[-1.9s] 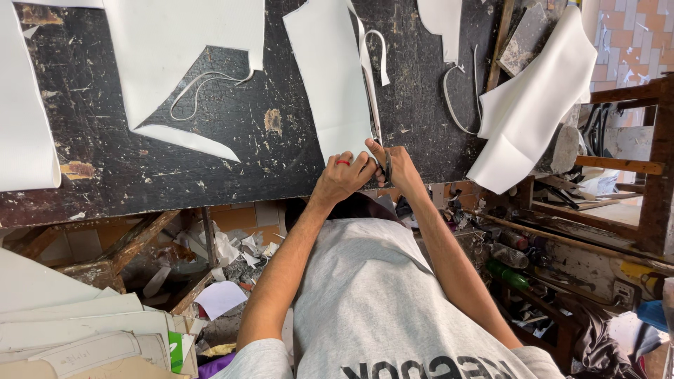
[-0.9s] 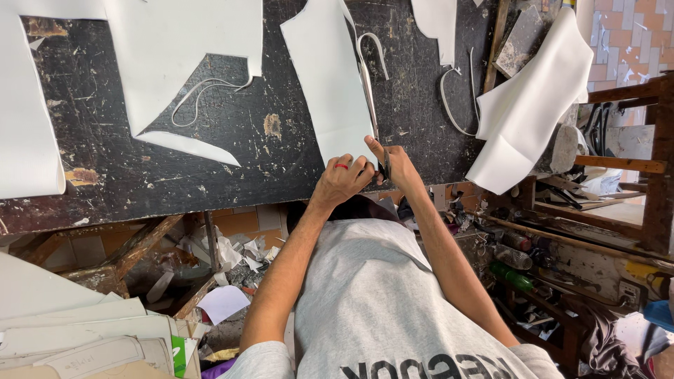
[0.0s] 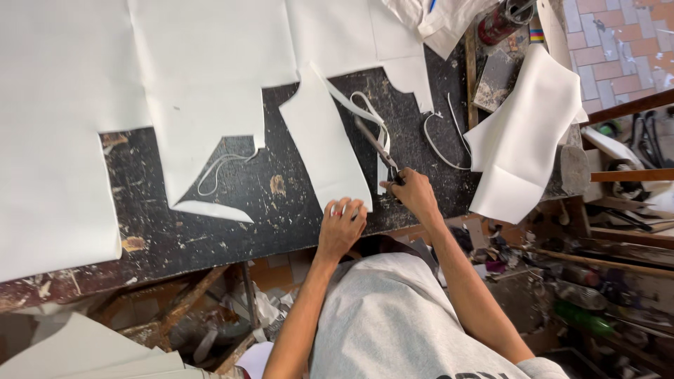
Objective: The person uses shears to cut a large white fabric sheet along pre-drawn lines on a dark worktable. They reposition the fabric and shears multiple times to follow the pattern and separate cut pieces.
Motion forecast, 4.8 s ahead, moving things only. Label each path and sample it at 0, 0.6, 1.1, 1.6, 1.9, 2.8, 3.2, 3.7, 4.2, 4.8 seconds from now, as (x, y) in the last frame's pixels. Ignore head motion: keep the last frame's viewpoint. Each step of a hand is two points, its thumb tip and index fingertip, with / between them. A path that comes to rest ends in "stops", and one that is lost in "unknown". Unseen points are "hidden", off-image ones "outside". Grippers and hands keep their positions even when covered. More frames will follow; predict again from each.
large black-handled metal shears: (383, 155) (372, 162) (372, 162) (372, 162) (372, 162) (393, 189) (427, 189) (448, 203) (452, 205) (441, 192)
tapered white fabric panel: (324, 142) (398, 240) (519, 152) hidden hidden (529, 139) stops
thin white fabric trimmings: (369, 116) (369, 116) (369, 116) (369, 116) (369, 116) (368, 116) (368, 129) (366, 134) outside hidden
left hand: (363, 214)/(362, 208) (393, 252)/(402, 252) (447, 217)/(438, 190) (370, 266)/(347, 250) (339, 255)/(316, 240) (350, 120)/(364, 98) (358, 129)/(365, 112) (352, 132)/(360, 128) outside (363, 119)/(366, 100)
right hand: (382, 185)/(401, 186) (415, 227)/(406, 197) (532, 158)/(531, 167) unknown

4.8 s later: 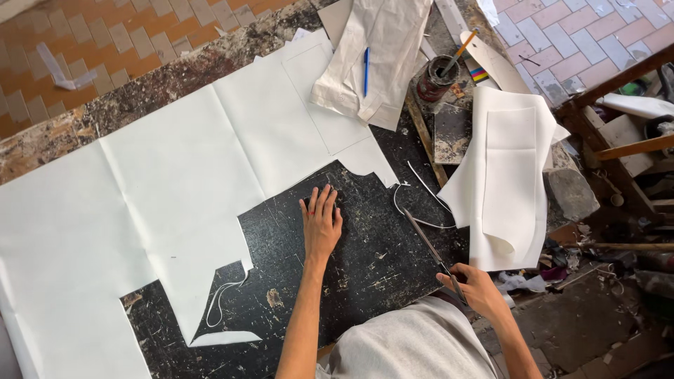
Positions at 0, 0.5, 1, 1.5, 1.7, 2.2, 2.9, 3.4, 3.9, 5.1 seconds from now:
large black-handled metal shears: (437, 258) (410, 246) (371, 217) (356, 196) (353, 191) (351, 188) (348, 180) (346, 182) (341, 166) (331, 152)
left hand: (338, 208)/(334, 190) (330, 171)/(328, 151) (331, 182)/(324, 155) (338, 175)/(333, 165) (340, 176)/(336, 166) (339, 177)/(337, 166) (339, 176)/(337, 166) (334, 167)/(328, 159) stops
right hand: (438, 277)/(450, 284) (412, 262)/(421, 273) (384, 227)/(389, 246) (360, 206)/(369, 227) (355, 202)/(368, 223) (352, 199)/(366, 218) (353, 190)/(364, 211) (347, 193)/(360, 210) (346, 174)/(358, 198) (335, 159)/(348, 181)

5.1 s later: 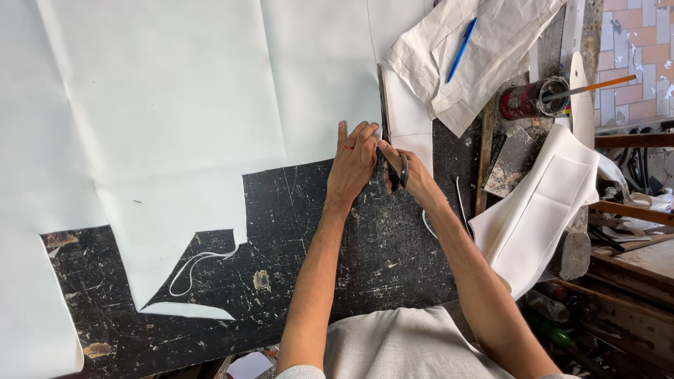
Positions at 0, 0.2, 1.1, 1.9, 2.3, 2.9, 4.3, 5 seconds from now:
large black-handled metal shears: (386, 135) (386, 133) (386, 123) (385, 119) (385, 115) (383, 104) (380, 75) (380, 61)
left hand: (375, 145)/(373, 140) (375, 145)/(374, 140) (367, 141)/(365, 140) (352, 137)/(351, 134) (352, 137)/(351, 134) (350, 137)/(349, 135) (351, 140)/(349, 138) (355, 140)/(353, 140)
right hand: (386, 144)/(383, 170) (393, 142)/(384, 169) (398, 132)/(385, 162) (388, 129)/(384, 158) (392, 125)/(385, 155) (385, 115)/(384, 145) (380, 79)/(379, 115) (373, 64)/(381, 100)

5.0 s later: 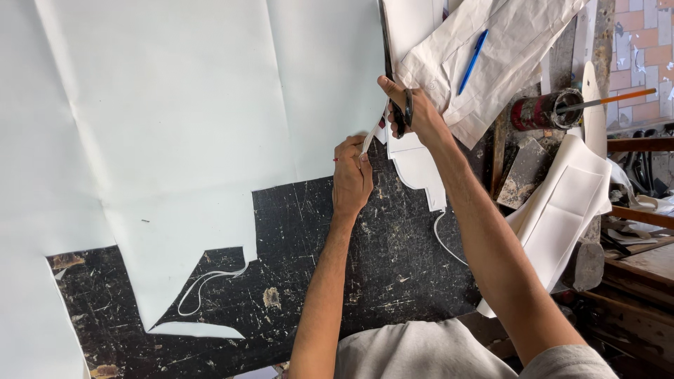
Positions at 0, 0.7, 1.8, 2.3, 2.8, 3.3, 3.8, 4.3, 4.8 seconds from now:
large black-handled metal shears: (391, 74) (388, 59) (386, 36) (385, 38) (436, 202) (450, 261) (451, 268) (455, 267) (465, 279)
large white fabric sheet: (144, 145) (145, 145) (143, 143) (143, 143) (128, 134) (114, 125) (96, 125) stops
long white fabric piece with notched end: hidden hidden (417, 97) (417, 97) (417, 97) (417, 97) (417, 97) (413, 89) (376, 165)
left hand: (364, 153)/(362, 153) (365, 154)/(364, 154) (366, 153)/(366, 157) (363, 153)/(363, 154) (290, 159)/(285, 151) (280, 160)/(260, 158) (405, 122)/(374, 115) (393, 112)/(371, 101) (354, 189)/(319, 157)
right hand: (385, 77)/(391, 112) (377, 60)/(384, 101) (389, 30)/(382, 79) (375, 36)/(382, 76) (442, 219)/(441, 235) (454, 274)/(450, 290) (455, 283)/(453, 301) (461, 279)/(454, 297) (469, 287)/(460, 305)

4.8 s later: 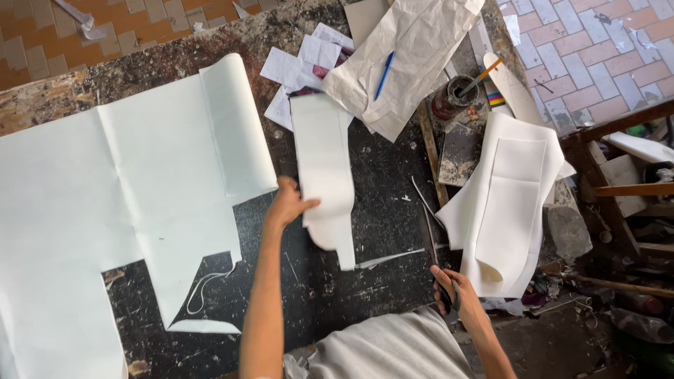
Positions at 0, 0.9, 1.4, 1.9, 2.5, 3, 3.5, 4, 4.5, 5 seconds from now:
large black-handled metal shears: (436, 263) (383, 326) (388, 248) (377, 237) stops
long white fabric piece with notched end: (324, 174) (258, 255) (249, 262) (241, 271) (240, 272) (246, 273) (245, 278) (290, 280) (290, 278) (296, 280)
left hand: (321, 200)/(292, 180) (222, 254)/(222, 235) (221, 274)/(206, 256) (199, 286)/(189, 280) (193, 288)/(189, 284) (193, 295)/(188, 293) (193, 295)/(189, 293) (235, 283)/(224, 283) (231, 287)/(221, 287) (239, 292)/(229, 292)
right hand: (434, 267)/(435, 289) (386, 336)/(397, 356) (386, 269)/(402, 264) (304, 223)/(299, 198) (306, 226)/(310, 212) (298, 223)/(302, 207) (303, 231)/(308, 220) (360, 249)/(369, 251) (361, 243)/(368, 239) (370, 244)/(377, 241)

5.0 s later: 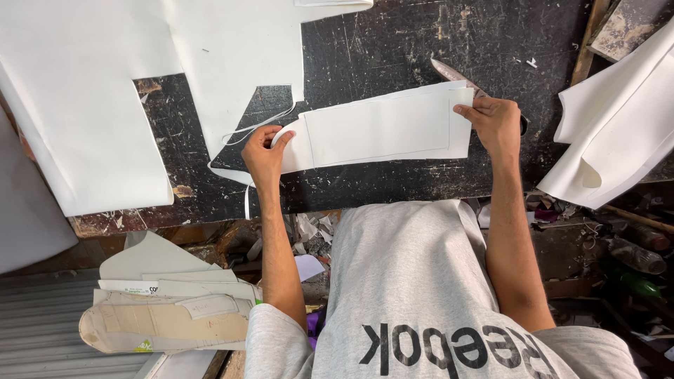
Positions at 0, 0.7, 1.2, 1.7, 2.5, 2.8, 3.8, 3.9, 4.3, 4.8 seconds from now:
long white fabric piece with notched end: (372, 128) (371, 129) (373, 132) (368, 149) (369, 147) (369, 147) (367, 144) stops
left hand: (293, 133)/(281, 130) (294, 133)/(282, 130) (292, 132)/(281, 131) (294, 134)/(281, 131) (291, 135)/(279, 134) (291, 135)/(279, 134) (292, 134)/(279, 129) (291, 134)/(277, 127) (388, 164)/(397, 148) (360, 164)/(364, 146)
right hand: (458, 108)/(465, 107) (459, 107)/(467, 106) (458, 124)/(463, 123) (453, 147)/(455, 157) (462, 138)/(467, 137) (462, 138)/(467, 138) (421, 158)/(427, 146) (415, 166)/(416, 150) (417, 168)/(417, 150) (414, 174)/(416, 149)

